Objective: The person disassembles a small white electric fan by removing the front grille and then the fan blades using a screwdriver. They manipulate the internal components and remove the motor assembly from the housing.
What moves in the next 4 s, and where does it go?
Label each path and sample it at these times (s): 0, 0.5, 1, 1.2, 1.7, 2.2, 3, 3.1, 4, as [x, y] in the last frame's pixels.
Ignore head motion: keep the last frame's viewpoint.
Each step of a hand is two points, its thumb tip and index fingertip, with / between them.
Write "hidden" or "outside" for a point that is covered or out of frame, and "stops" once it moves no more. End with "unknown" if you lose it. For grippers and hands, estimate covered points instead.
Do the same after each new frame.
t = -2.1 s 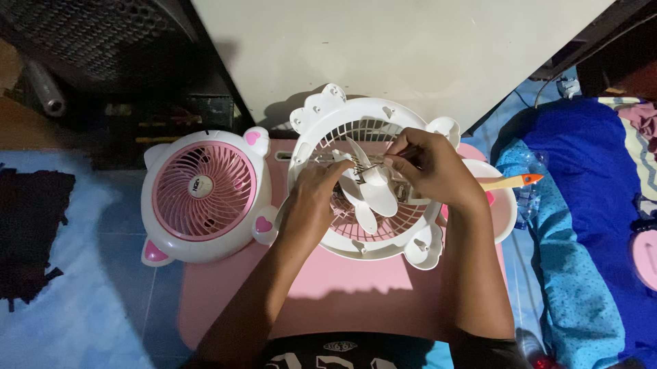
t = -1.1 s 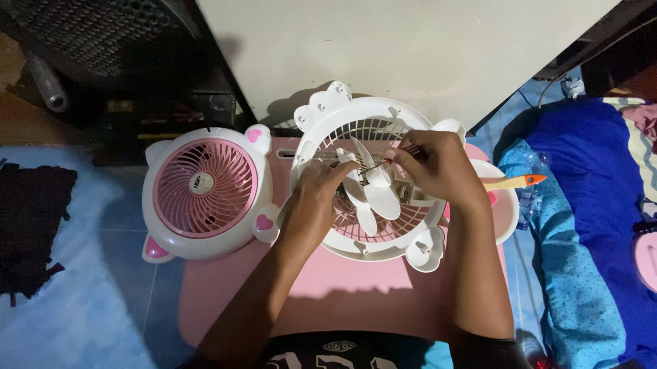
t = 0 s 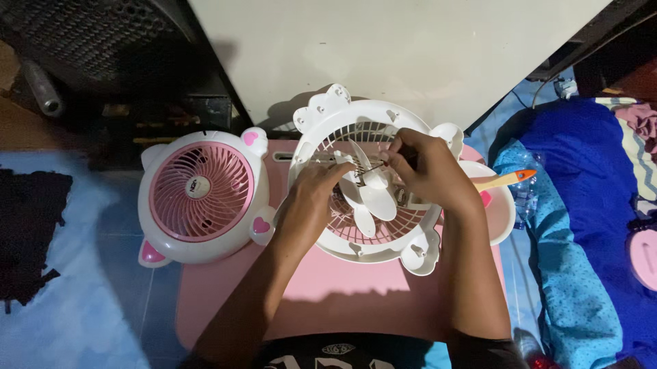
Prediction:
right hand: [390, 157]/[395, 160] [376, 165]/[387, 154] [386, 154]/[394, 146] [386, 158]/[389, 146] [394, 148]/[392, 145] [384, 147]/[397, 157] [386, 146]/[390, 155] [389, 148]/[385, 142] [387, 151]/[397, 163]

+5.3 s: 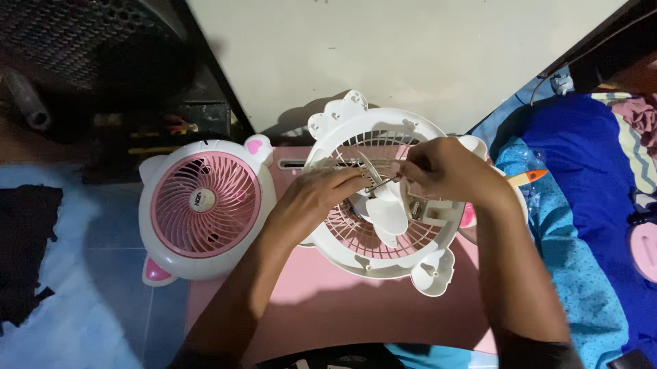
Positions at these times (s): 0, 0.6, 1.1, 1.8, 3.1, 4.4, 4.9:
small red-handled screwdriver: [399, 175] [395, 172] [395, 168] [398, 170] [399, 168] [416, 156] [427, 177]
left hand: [332, 193]/[367, 180] [336, 199]/[371, 196] [329, 194]/[374, 193] [323, 196]/[374, 197] [330, 194]/[373, 194] [325, 195]/[368, 193] [338, 197]/[361, 192]
right hand: [404, 169]/[411, 172] [398, 165]/[407, 171] [393, 174]/[396, 168] [400, 172]/[410, 174] [391, 176]/[394, 170] [419, 159]/[417, 154] [400, 214]/[421, 183]

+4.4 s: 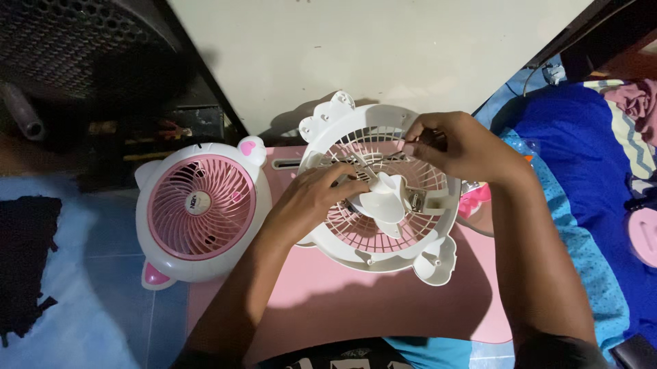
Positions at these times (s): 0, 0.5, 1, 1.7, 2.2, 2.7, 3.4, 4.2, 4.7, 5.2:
small red-handled screwdriver: [409, 150] [420, 170] [353, 187] [359, 184] [373, 182] [374, 189] [403, 183] [403, 163] [393, 190] [389, 193]
white fan housing with rear grille: [379, 189] [379, 189] [377, 184] [379, 182] [378, 185] [379, 188] [368, 185] stops
white fan blades with motor: [377, 196] [374, 196] [364, 194] [365, 193] [368, 193] [370, 195] [367, 192] [363, 177] stops
left hand: [319, 193]/[362, 189] [332, 195]/[355, 188] [330, 193]/[346, 186] [337, 193]/[347, 184] [329, 199]/[354, 175] [337, 188]/[355, 181] [345, 200]/[358, 179] [345, 183]/[338, 172] stops
right hand: [411, 153]/[409, 148] [394, 209]/[414, 177] [377, 208]/[378, 183] [368, 215]/[377, 184] [374, 216]/[385, 183] [372, 223]/[383, 188] [375, 223]/[396, 182] [400, 172]/[398, 162] [378, 189]/[376, 180] [372, 189]/[370, 180]

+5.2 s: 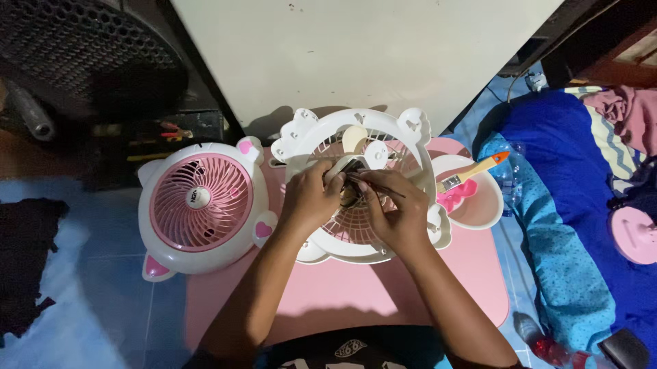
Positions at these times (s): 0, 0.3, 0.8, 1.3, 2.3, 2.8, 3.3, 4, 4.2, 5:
small red-handled screwdriver: [380, 187] [389, 188] [401, 193] [382, 201] [429, 175] [409, 150] [397, 146] [381, 153] stops
white fan blades with motor: [354, 171] [354, 172] [354, 171] [355, 172] [358, 177] [362, 192] [365, 198] [365, 198] [367, 199] [370, 203]
left hand: [341, 177]/[333, 168] [341, 177]/[334, 168] [340, 177]/[333, 170] [341, 177]/[333, 170] [337, 188]/[334, 172] [331, 205]/[354, 180] [327, 208]/[355, 184] [333, 205]/[358, 187] [333, 209]/[361, 191] [341, 213]/[367, 194]
right hand: [364, 183]/[362, 174] [374, 184]/[373, 174] [382, 181]/[382, 172] [361, 191]/[359, 177] [414, 172]/[408, 169] [418, 161]/[414, 134] [409, 123]/[402, 133] [384, 137]/[379, 136] [383, 134]/[382, 147] [381, 138]/[402, 169]

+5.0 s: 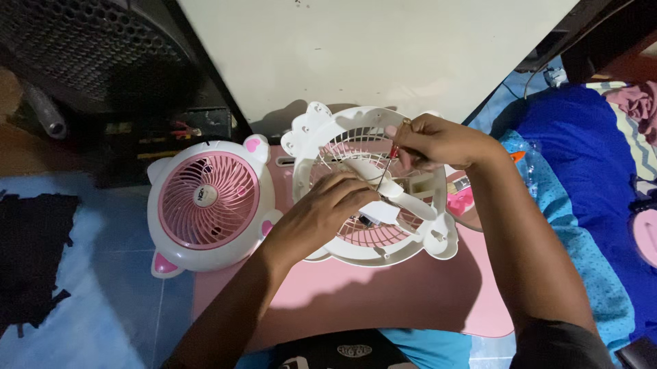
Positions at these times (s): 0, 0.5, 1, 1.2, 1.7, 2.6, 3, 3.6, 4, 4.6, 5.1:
small red-handled screwdriver: [393, 153] [401, 160] [406, 160] [403, 162] [409, 162] [413, 159] [409, 165] [413, 166] [410, 163] [408, 163] [404, 156]
white fan blades with motor: [379, 201] [379, 202] [380, 202] [379, 202] [382, 201] [388, 201] [386, 202] [385, 202] [383, 204] [381, 200] [373, 185]
left hand: [349, 210]/[376, 192] [348, 209]/[372, 194] [351, 211]/[373, 195] [353, 211]/[375, 195] [346, 210]/[374, 193] [357, 207]/[383, 192] [355, 204]/[381, 193] [353, 205]/[380, 192] [351, 205]/[378, 194] [353, 206]/[376, 190] [341, 193]/[365, 172]
right hand: [390, 135]/[411, 167] [414, 161]/[401, 159] [409, 151]/[399, 154] [410, 160]/[408, 158] [410, 150]/[409, 158] [419, 161]/[409, 154] [412, 159]/[413, 166] [417, 156]/[425, 170] [415, 167]/[412, 163] [412, 164]/[413, 162] [407, 147]/[406, 160]

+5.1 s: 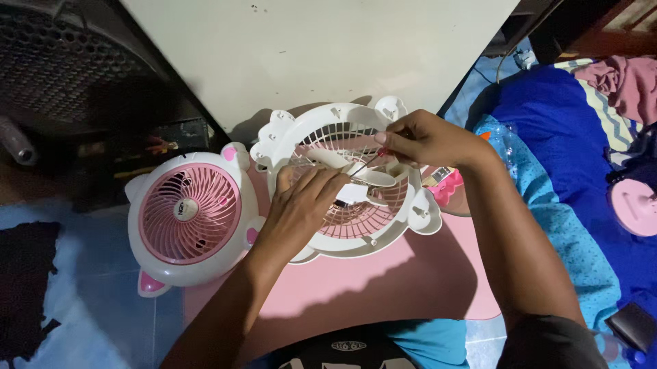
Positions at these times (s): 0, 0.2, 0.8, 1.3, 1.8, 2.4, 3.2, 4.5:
small red-handled screwdriver: [381, 154] [376, 160] [355, 176] [384, 138] [412, 167] [370, 216] [370, 237] [362, 242]
white fan blades with motor: [352, 186] [350, 189] [345, 199] [340, 193] [339, 184] [342, 177] stops
left hand: [321, 197]/[342, 174] [325, 198]/[344, 176] [310, 210]/[325, 190] [306, 207]/[328, 181] [312, 199]/[326, 172] [324, 190]/[323, 165] stops
right hand: [383, 144]/[384, 157] [380, 156]/[383, 161] [356, 176]/[365, 172] [389, 127]/[391, 145] [425, 154]/[416, 156] [356, 214]/[359, 215] [346, 214]/[351, 213] [338, 205]/[347, 209]

